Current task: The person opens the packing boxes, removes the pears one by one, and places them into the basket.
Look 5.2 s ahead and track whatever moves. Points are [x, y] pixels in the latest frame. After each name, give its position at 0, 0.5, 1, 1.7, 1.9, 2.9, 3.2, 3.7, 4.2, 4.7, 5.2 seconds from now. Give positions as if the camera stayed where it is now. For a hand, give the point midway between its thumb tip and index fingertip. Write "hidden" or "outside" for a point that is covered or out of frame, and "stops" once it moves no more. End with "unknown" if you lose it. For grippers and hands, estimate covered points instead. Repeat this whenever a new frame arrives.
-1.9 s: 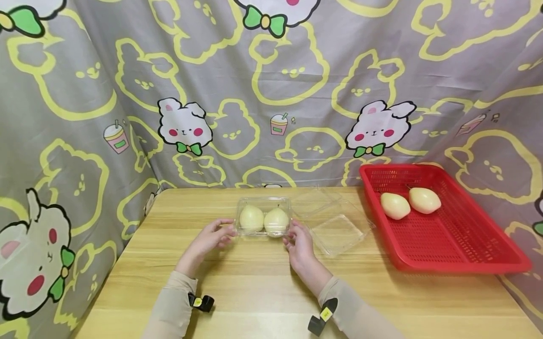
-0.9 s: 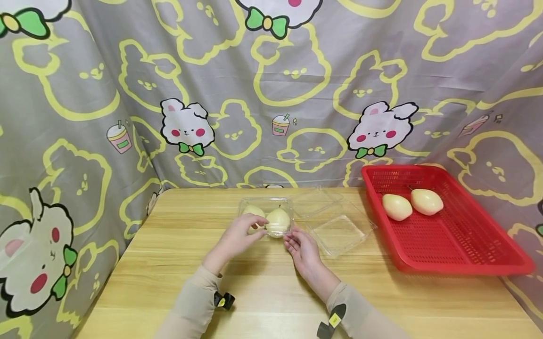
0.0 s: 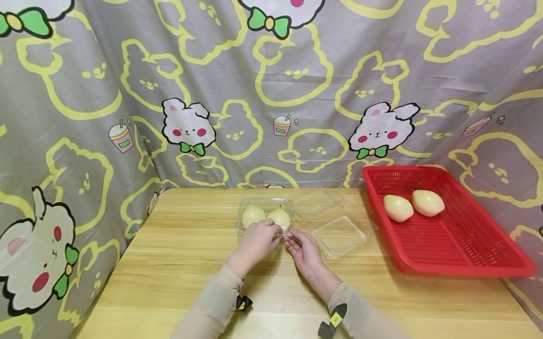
left hand: [282, 235] [281, 234] [280, 235] [283, 235] [283, 235] [283, 238] [283, 238] [276, 222] [277, 224] [276, 222] [263, 215]

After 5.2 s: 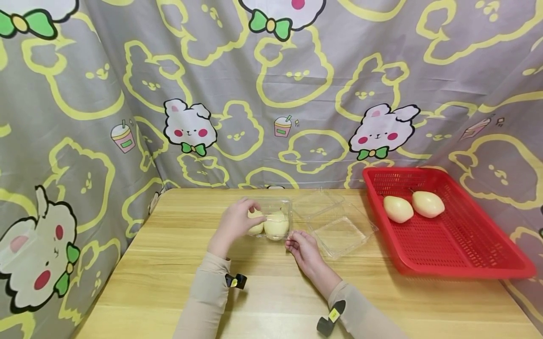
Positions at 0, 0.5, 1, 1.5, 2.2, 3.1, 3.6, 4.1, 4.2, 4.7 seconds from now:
left hand: [263, 216] [250, 211] [245, 207] [243, 201] [240, 186] [239, 179] [238, 180] [237, 184] [237, 185] [238, 189]

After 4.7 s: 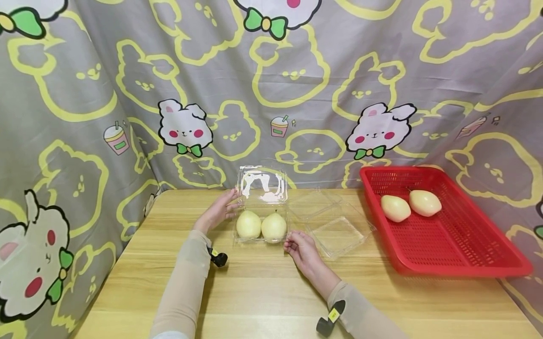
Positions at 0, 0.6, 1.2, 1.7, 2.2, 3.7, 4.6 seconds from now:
left hand: [235, 190] [235, 193] [234, 195] [228, 202] [227, 213] [233, 219] [233, 219]
right hand: [290, 238] [290, 238] [289, 240] [289, 240] [289, 240] [285, 232] [264, 206]

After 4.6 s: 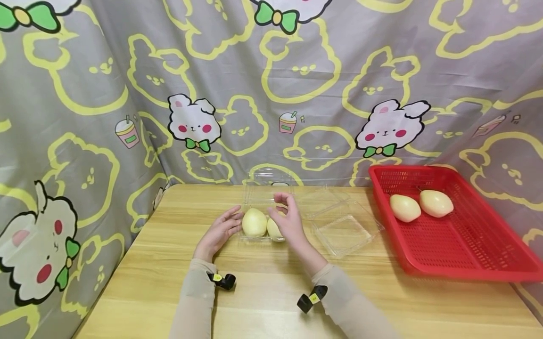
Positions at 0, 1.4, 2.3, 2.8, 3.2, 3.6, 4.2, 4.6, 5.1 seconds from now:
pale yellow pear: [255, 223] [253, 221] [253, 221] [253, 220] [253, 216] [253, 214] [254, 209] [257, 205] [265, 200]
right hand: [271, 202] [253, 214] [252, 219] [253, 220] [252, 218] [252, 214] [254, 207] [257, 204] [264, 199]

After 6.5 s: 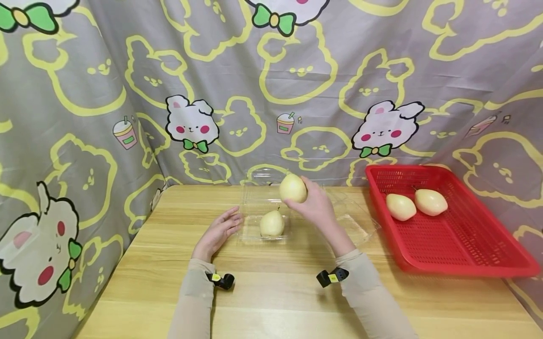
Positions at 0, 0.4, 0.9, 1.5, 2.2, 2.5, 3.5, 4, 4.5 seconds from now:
pale yellow pear: [293, 189] [306, 184] [325, 179] [354, 174] [383, 171] [396, 170] [424, 170] [433, 176] [435, 185]
right hand: [294, 188] [307, 184] [328, 177] [358, 171] [386, 167] [400, 166] [430, 165] [439, 171] [439, 183]

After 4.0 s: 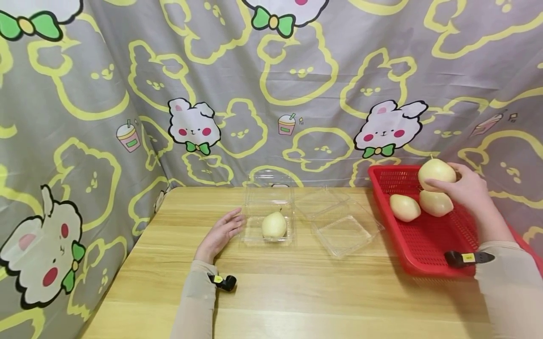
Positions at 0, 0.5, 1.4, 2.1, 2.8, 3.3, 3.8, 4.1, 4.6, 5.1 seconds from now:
pale yellow pear: [437, 176] [440, 185] [432, 204] [427, 213] [419, 217] [417, 220] [417, 220] [420, 221] stops
right hand: [444, 171] [444, 184] [437, 205] [432, 209] [423, 216] [422, 219] [423, 218] [423, 217] [427, 214] [429, 208]

